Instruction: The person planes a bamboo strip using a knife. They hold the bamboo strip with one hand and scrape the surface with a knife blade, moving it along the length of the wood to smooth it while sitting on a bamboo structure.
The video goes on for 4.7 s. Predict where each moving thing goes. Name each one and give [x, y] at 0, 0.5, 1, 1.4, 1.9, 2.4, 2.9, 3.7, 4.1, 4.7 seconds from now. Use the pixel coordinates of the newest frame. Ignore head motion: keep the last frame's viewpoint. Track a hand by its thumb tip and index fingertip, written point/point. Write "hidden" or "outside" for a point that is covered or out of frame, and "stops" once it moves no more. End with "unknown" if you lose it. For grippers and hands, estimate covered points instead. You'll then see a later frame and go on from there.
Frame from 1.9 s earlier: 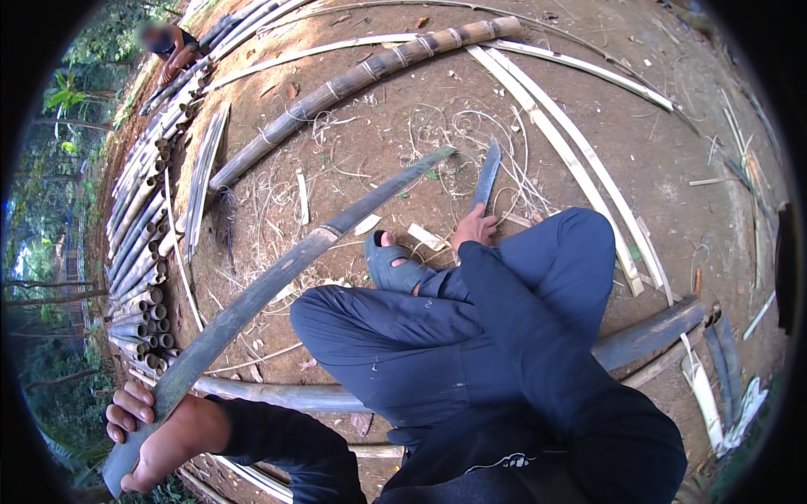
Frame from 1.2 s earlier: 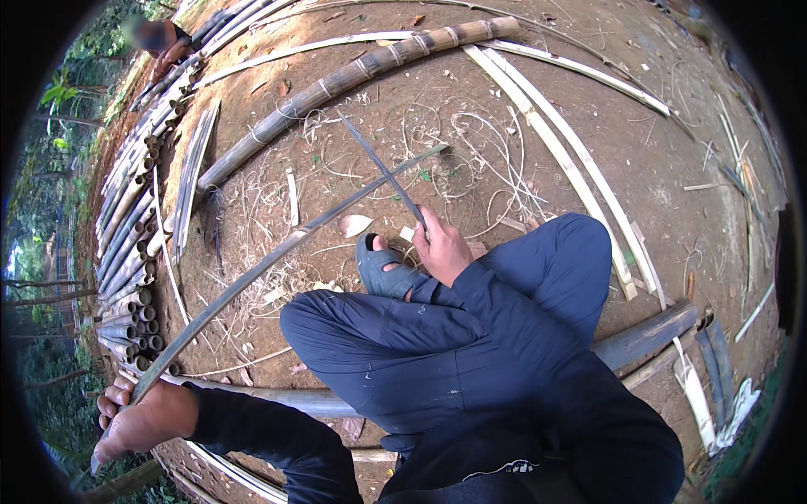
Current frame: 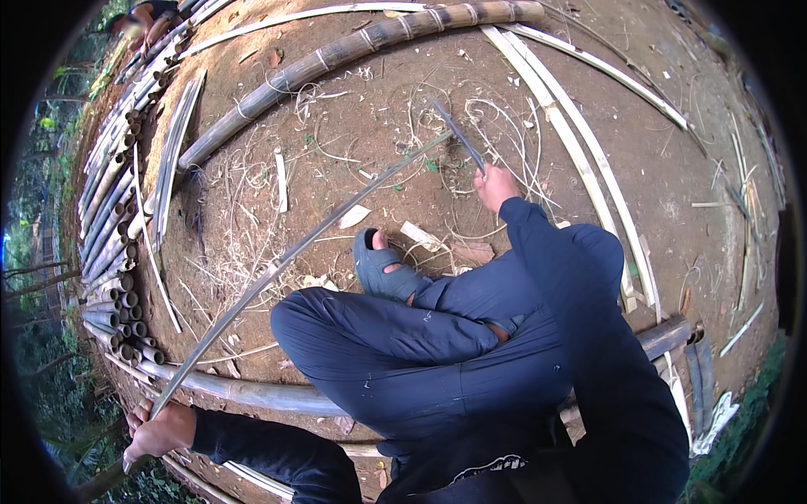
large knife with wooden handle: [462, 136] [468, 135] [440, 154] [317, 263] [365, 234] [467, 147] [431, 167] [500, 147] [475, 162] [498, 178]
bamboo strip with dark green skin: [274, 268] [281, 276] [275, 276] [280, 272] [287, 279] [296, 278] [287, 291] [278, 257] [259, 265] [201, 284]
left hand: [129, 461]/[134, 417] [146, 466]/[151, 429] [148, 471]/[143, 426] [142, 481]/[119, 447] outside/[128, 476] [155, 500]/[137, 474] outside/[143, 478] [136, 473]/[101, 422] unknown
right hand: [474, 178]/[476, 177] [476, 177]/[478, 175] [463, 189]/[468, 189] [391, 280]/[389, 262] [430, 233]/[442, 233] [486, 175]/[494, 184] [480, 187]/[489, 194] [506, 172]/[521, 175] [469, 185]/[482, 141] [446, 250]/[452, 232]

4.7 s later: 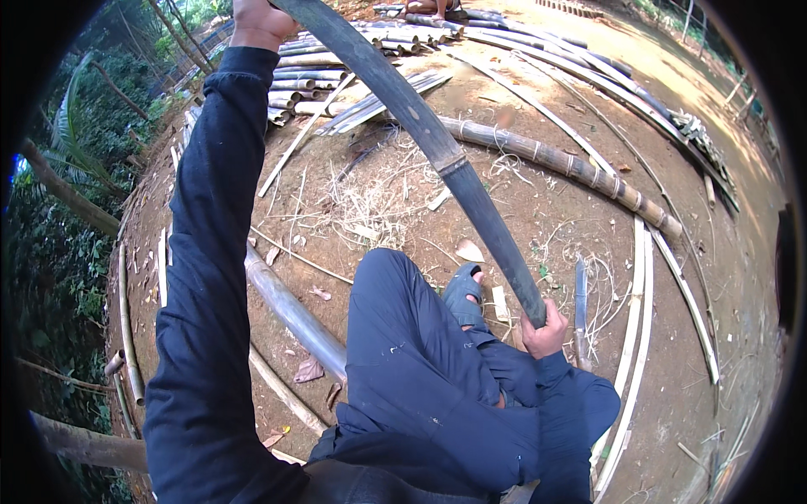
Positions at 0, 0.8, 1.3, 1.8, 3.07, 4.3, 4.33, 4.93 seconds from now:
large knife with wooden handle: [581, 309] [581, 309] [581, 309] [581, 309] [581, 309] [596, 277] [596, 278] [529, 298]
bamboo strip with dark green skin: [450, 164] [480, 205] [489, 207] [493, 219] [494, 238] [477, 326] [479, 327] [484, 345]
left hand: outside [454, 356]/[458, 359] [451, 314]/[459, 334] [446, 346]/[435, 369] [446, 269]/[449, 218] [488, 343]/[470, 331] [490, 342]/[471, 329] [489, 363]/[475, 361]
right hand: [526, 312]/[539, 304] [462, 291]/[462, 301] [465, 283]/[460, 284] [475, 283]/[469, 282] [520, 333]/[524, 315] [585, 318]/[586, 334] [583, 320]/[585, 335] [546, 348]/[557, 346]

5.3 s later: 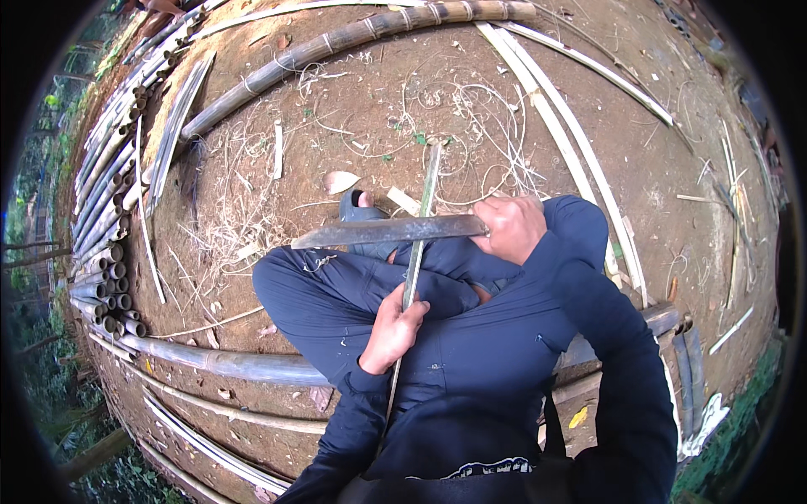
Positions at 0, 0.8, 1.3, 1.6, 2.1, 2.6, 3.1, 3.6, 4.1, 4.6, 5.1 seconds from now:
large knife with wooden handle: [410, 228] [395, 203] [454, 130] [466, 122] [424, 165] [409, 197] [392, 239] [466, 119] [459, 92] [471, 89] [531, 10]
bamboo strip with dark green skin: [411, 280] [388, 282] [410, 292] [391, 279] [401, 283] [395, 294] [394, 301] [388, 289] [392, 287] [395, 284] [413, 236]
left hand: [425, 304]/[415, 308] [397, 284]/[408, 292] [420, 299]/[434, 313] [396, 278]/[412, 281] [407, 279]/[420, 291] [402, 291]/[411, 304] [398, 303]/[409, 318] [391, 301]/[403, 317] [397, 300]/[409, 314] [381, 327]/[394, 322] [361, 351]/[390, 365]
right hand: [472, 223]/[484, 210] [461, 235]/[472, 222] [500, 178]/[509, 171] [493, 178]/[506, 191] [490, 203]/[502, 191] [483, 197]/[488, 187] [461, 220]/[469, 209] [492, 169]/[504, 176] [436, 154]/[441, 164] [450, 139]/[451, 148] [504, 19]/[500, 26]

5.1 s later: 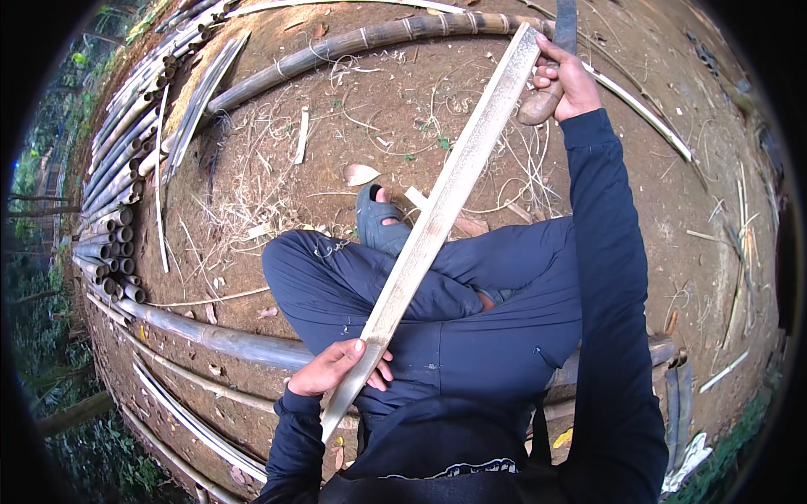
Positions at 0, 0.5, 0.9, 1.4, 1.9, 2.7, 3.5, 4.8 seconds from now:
large knife with wooden handle: [565, 31] [492, 143] [433, 193] [405, 242] [404, 272] [428, 230] [421, 242] [425, 222]
bamboo strip with dark green skin: [429, 233] [413, 261] [425, 261] [419, 266] [426, 257] [422, 248] stops
left hand: [362, 340]/[388, 358] [411, 258]/[426, 278] [410, 286]/[399, 271] [407, 347]/[381, 336] [421, 350]/[418, 341] [399, 322]/[408, 329] [401, 323]/[406, 332] [406, 327]/[412, 331]
right hand: [539, 37]/[534, 43] [480, 187]/[485, 197] [457, 237]/[468, 236] [455, 274]/[465, 264] [469, 284]/[478, 271] [486, 249]/[495, 237] [482, 247]/[489, 237] [482, 238]/[488, 227]

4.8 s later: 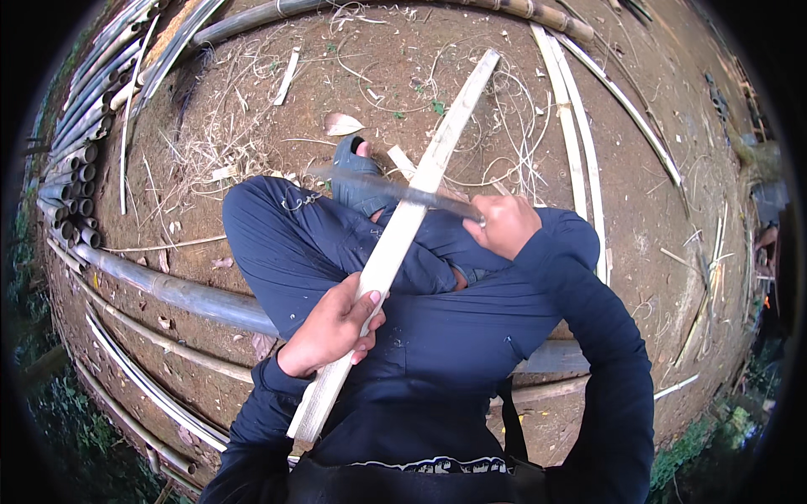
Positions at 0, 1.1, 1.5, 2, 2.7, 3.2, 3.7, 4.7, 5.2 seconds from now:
large knife with wooden handle: [410, 194] [443, 146] [505, 126] [468, 144] [471, 146] [470, 144] [470, 143] [465, 146] [468, 150]
bamboo strip with dark green skin: [406, 220] [390, 158] [267, 113] [252, 132] [172, 207] [208, 174] [222, 156] [194, 39] [194, 39]
left hand: [378, 307]/[384, 312] [335, 323]/[332, 327] [243, 264]/[252, 277] [236, 269]/[219, 258] [169, 325]/[146, 314] [200, 329]/[199, 325] [220, 262]/[211, 263] [329, 144]/[319, 127] [351, 307]/[353, 262]
right hand: [468, 222]/[475, 211] [474, 191]/[488, 191] [503, 159]/[511, 170] [485, 180]/[498, 183] [487, 180]/[501, 183] [488, 180]/[501, 181] [491, 181]/[504, 182] [485, 184]/[499, 187] [499, 171]/[506, 169]

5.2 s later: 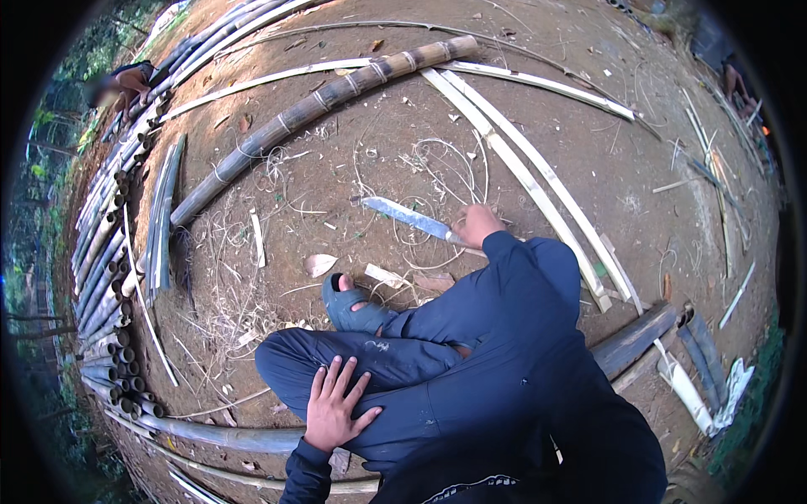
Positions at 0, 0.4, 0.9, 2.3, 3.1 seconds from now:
pale bamboo strip: [526, 176] [512, 167] [524, 181] [200, 387] [198, 251]
left hand: [380, 409]/[367, 375] [409, 397]/[400, 357] [369, 407]/[368, 372] [113, 453]/[127, 441] [71, 244]/[108, 228]
right hand: [457, 226]/[463, 220] [563, 227]/[572, 221] [573, 266]/[585, 262] [360, 265]/[355, 212] [442, 245]/[453, 233]

